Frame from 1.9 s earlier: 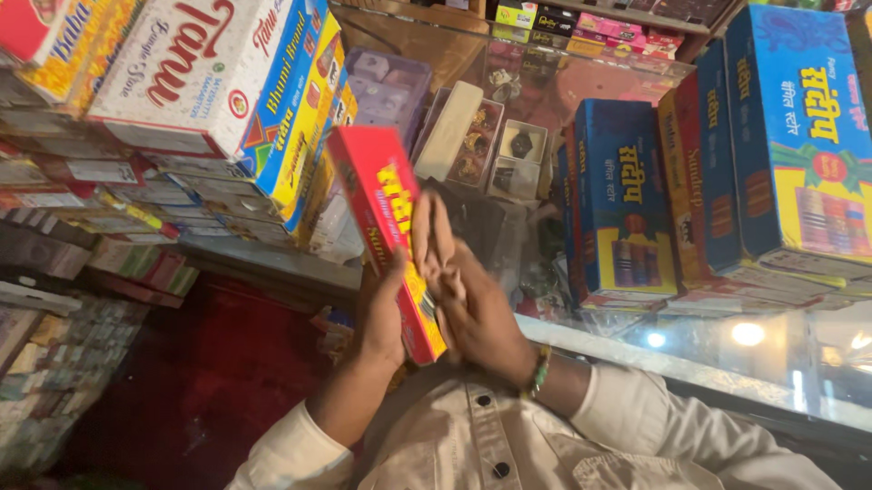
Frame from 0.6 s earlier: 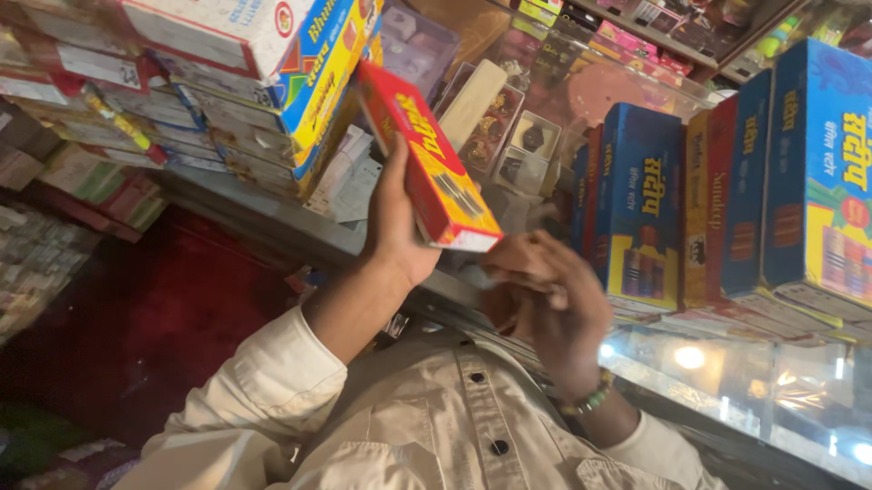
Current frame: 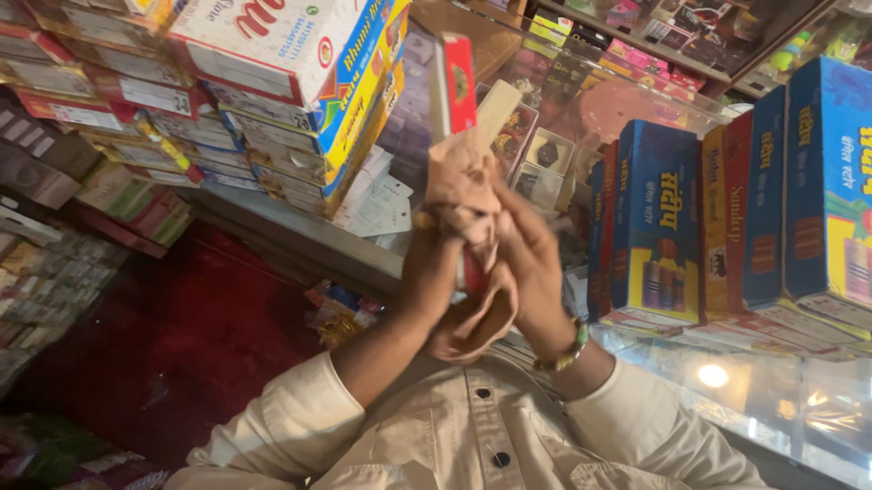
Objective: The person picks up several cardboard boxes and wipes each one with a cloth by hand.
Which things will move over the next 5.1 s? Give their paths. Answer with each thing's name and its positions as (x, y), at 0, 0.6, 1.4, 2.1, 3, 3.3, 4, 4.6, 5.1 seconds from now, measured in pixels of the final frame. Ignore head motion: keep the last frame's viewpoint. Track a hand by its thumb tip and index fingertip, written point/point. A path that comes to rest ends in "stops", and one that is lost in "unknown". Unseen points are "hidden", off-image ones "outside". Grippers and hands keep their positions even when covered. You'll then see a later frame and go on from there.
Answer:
red and yellow bangle box: (458, 136) (469, 210) (460, 215) (419, 195) (435, 200) (477, 228) (463, 243) (463, 209) (481, 206)
peach wiping cloth: (469, 238) (502, 187) (514, 201) (445, 234) (473, 255) (498, 234) (434, 137) (517, 129) (541, 151)
left hand: (467, 221)/(476, 188) (486, 288)/(485, 263) (452, 253)/(435, 206) (411, 220)/(457, 212) (413, 188)/(455, 192) (476, 263)/(489, 249) (453, 298)/(459, 250) (468, 257)/(469, 227) (452, 213)/(452, 185)
right hand: (500, 227)/(480, 180) (492, 214)/(487, 180) (521, 192)/(494, 178) (448, 281)/(456, 226) (512, 296)/(502, 276) (491, 299)/(501, 245) (433, 223)/(436, 199) (512, 199)/(529, 153) (543, 168)/(510, 155)

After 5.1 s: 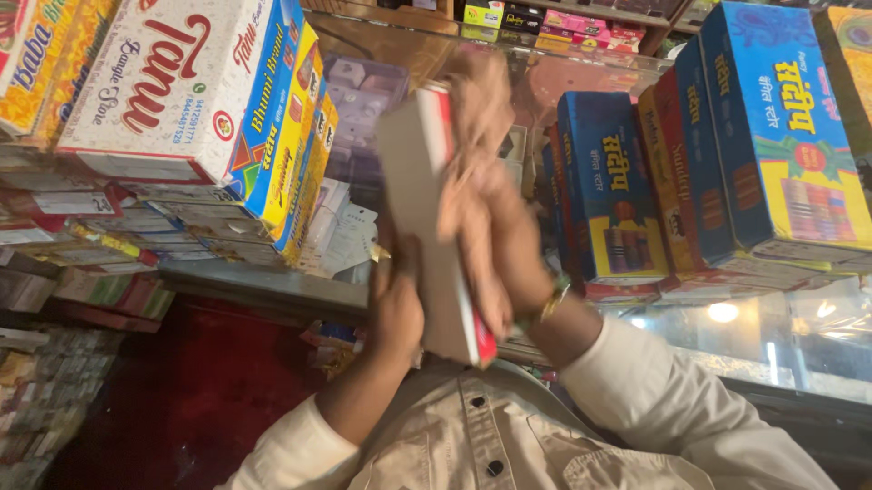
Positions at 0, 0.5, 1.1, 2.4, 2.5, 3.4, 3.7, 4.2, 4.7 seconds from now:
red and yellow bangle box: (436, 225) (454, 261) (441, 267) (440, 254) (451, 259) (451, 249) (487, 270) (481, 266) (446, 239)
peach wiping cloth: (477, 163) (469, 113) (436, 175) (472, 144) (494, 105) (552, 274) (557, 264) (498, 189) (474, 169)
left hand: (407, 240)/(405, 209) (440, 293)/(454, 254) (433, 301)/(446, 271) (423, 268)/(430, 238) (433, 267)/(444, 257) (440, 266)/(443, 236) (474, 303)/(481, 277) (472, 295)/(461, 235) (439, 285)/(433, 236)
right hand: (481, 180)/(450, 173) (481, 148)/(465, 138) (443, 152)/(441, 117) (454, 233)/(468, 191) (481, 174)/(480, 135) (575, 268)/(548, 249) (540, 250)/(514, 198) (491, 194)/(465, 190) (464, 131)/(462, 122)

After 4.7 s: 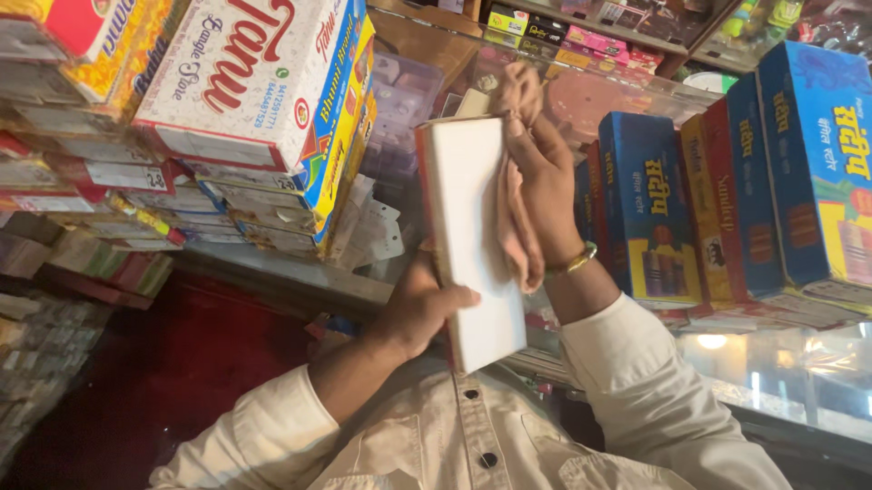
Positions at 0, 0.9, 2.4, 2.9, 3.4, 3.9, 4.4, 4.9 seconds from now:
red and yellow bangle box: (473, 242) (460, 197) (652, 198) stops
white and red Tanu bangle box: (243, 75) (243, 75) (243, 75) (219, 78) (405, 157) (426, 234) (420, 264) (435, 276)
peach wiping cloth: (518, 177) (476, 289) (603, 337) (348, 133) (426, 328) (538, 270) (424, 200) (433, 155)
left hand: (482, 289)/(476, 240) (430, 211)/(476, 246) (604, 215)/(580, 166) (206, 208)/(24, 170) (345, 278)/(304, 203) (373, 216)/(453, 215) (410, 256)/(448, 257) (422, 259)/(454, 258)
right hand: (515, 138)/(509, 128) (485, 283)/(476, 245) (627, 329)/(629, 317) (419, 65)/(364, 33) (438, 253)/(447, 161) (562, 273)/(566, 230) (420, 237)/(423, 195) (432, 191)/(439, 153)

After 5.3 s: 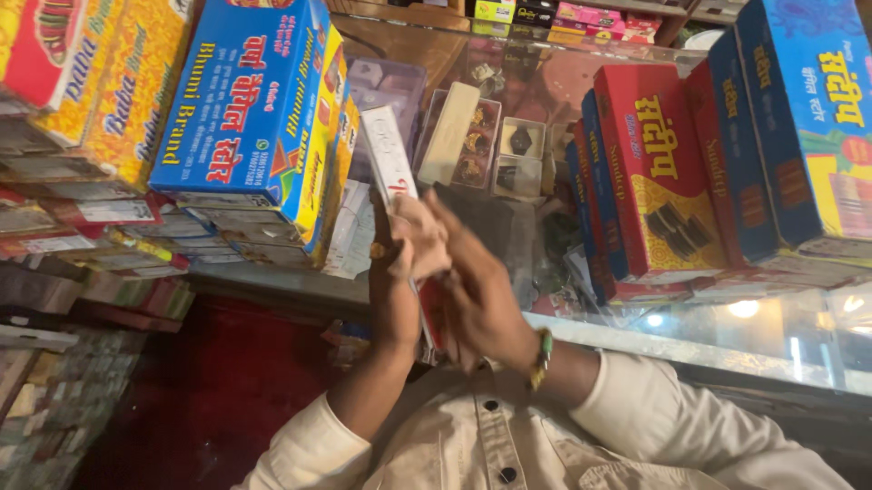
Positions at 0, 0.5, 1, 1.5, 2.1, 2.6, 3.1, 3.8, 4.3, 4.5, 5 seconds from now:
white and red Tanu bangle box: (405, 229) (387, 221) (413, 219) (422, 236) (456, 268) (470, 294) (394, 216) (439, 236) (436, 229) (444, 260) (460, 257)
peach wiping cloth: (422, 242) (426, 268) (448, 197) (447, 198) (473, 119) (554, 215) (428, 298) (448, 226) (417, 261) (449, 192) (487, 204)
left hand: (406, 230)/(413, 205) (392, 233)/(416, 232) (409, 228)/(437, 213) (429, 251)/(434, 213) (461, 295)/(469, 258) (484, 369)/(472, 258) (378, 246)/(412, 219) (425, 236)/(453, 221) (408, 237)/(456, 238) (428, 255)/(473, 247) (445, 265)/(475, 244)
right hand: (441, 276)/(426, 210) (438, 308)/(426, 236) (447, 260)/(446, 187) (443, 240)/(441, 190) (483, 107)/(456, 122) (585, 185)/(567, 141) (436, 353)/(422, 285) (445, 239)/(442, 184) (424, 286)/(413, 236) (432, 180)/(423, 160) (470, 152)/(463, 128)

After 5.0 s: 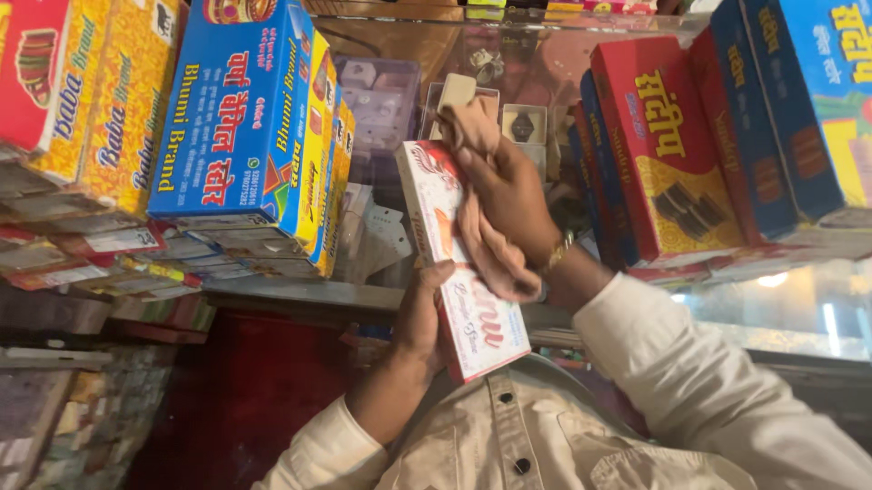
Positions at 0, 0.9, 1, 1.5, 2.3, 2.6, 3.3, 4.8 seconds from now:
white and red Tanu bangle box: (463, 259) (425, 252) (425, 243) (436, 206) (424, 206) (418, 211) (457, 257) (462, 270)
peach wiping cloth: (484, 204) (482, 316) (481, 293) (436, 296) (457, 307) (524, 258) (478, 210) (481, 215)
left hand: (446, 269)/(475, 245) (399, 247)/(427, 238) (408, 243)/(447, 242) (404, 225)/(445, 209) (381, 196)/(445, 188) (370, 203)/(428, 186) (452, 262)/(467, 245) (450, 258)/(473, 273)
right hand: (462, 154)/(454, 131) (473, 315)/(463, 281) (472, 304)/(466, 273) (451, 344)/(434, 303) (474, 348)/(483, 328) (510, 282)/(509, 269) (462, 221)/(458, 171) (463, 200)/(465, 149)

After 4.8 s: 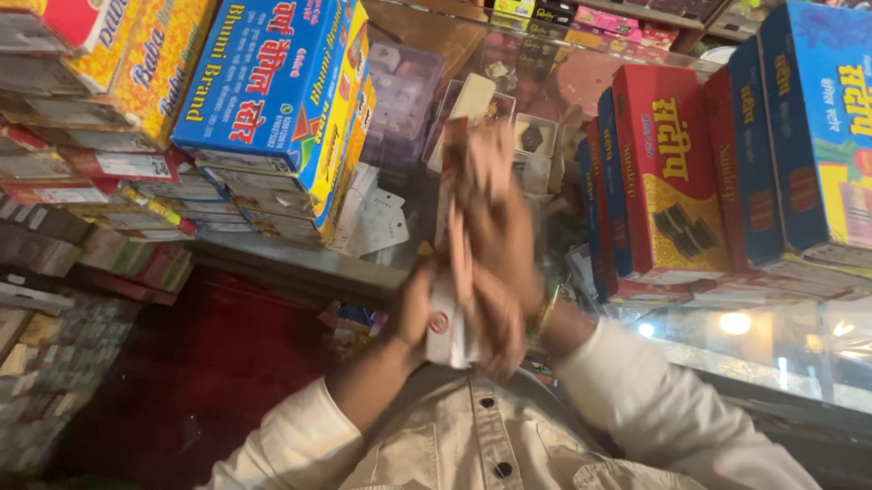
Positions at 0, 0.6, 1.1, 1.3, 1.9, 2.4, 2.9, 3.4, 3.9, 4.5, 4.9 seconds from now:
white and red Tanu bangle box: (452, 259) (469, 270) (436, 227) (466, 252) (453, 235) (469, 249) (419, 159) (459, 251) (421, 194) (473, 239) (404, 199)
peach wiping cloth: (480, 204) (455, 195) (458, 241) (471, 199) (534, 213) (536, 191) (484, 226) (469, 176) (462, 211) (533, 249) (453, 319)
left hand: (442, 245)/(463, 262) (434, 245)/(472, 238) (445, 241)/(471, 241) (459, 256)/(475, 251) (456, 255)/(455, 220) (460, 239)/(421, 183) (434, 239)/(450, 211) (451, 273)/(473, 253) (428, 262)/(437, 244) (457, 281)/(429, 212) (387, 210)/(429, 213)
right hand: (464, 187)/(472, 138) (450, 162)/(452, 122) (454, 220)/(453, 174) (458, 182)/(465, 113) (502, 152)/(482, 132) (481, 200)/(475, 167) (476, 219)/(469, 195) (452, 143)/(446, 135) (452, 191)/(452, 148) (470, 181)/(475, 140) (433, 309)/(445, 238)

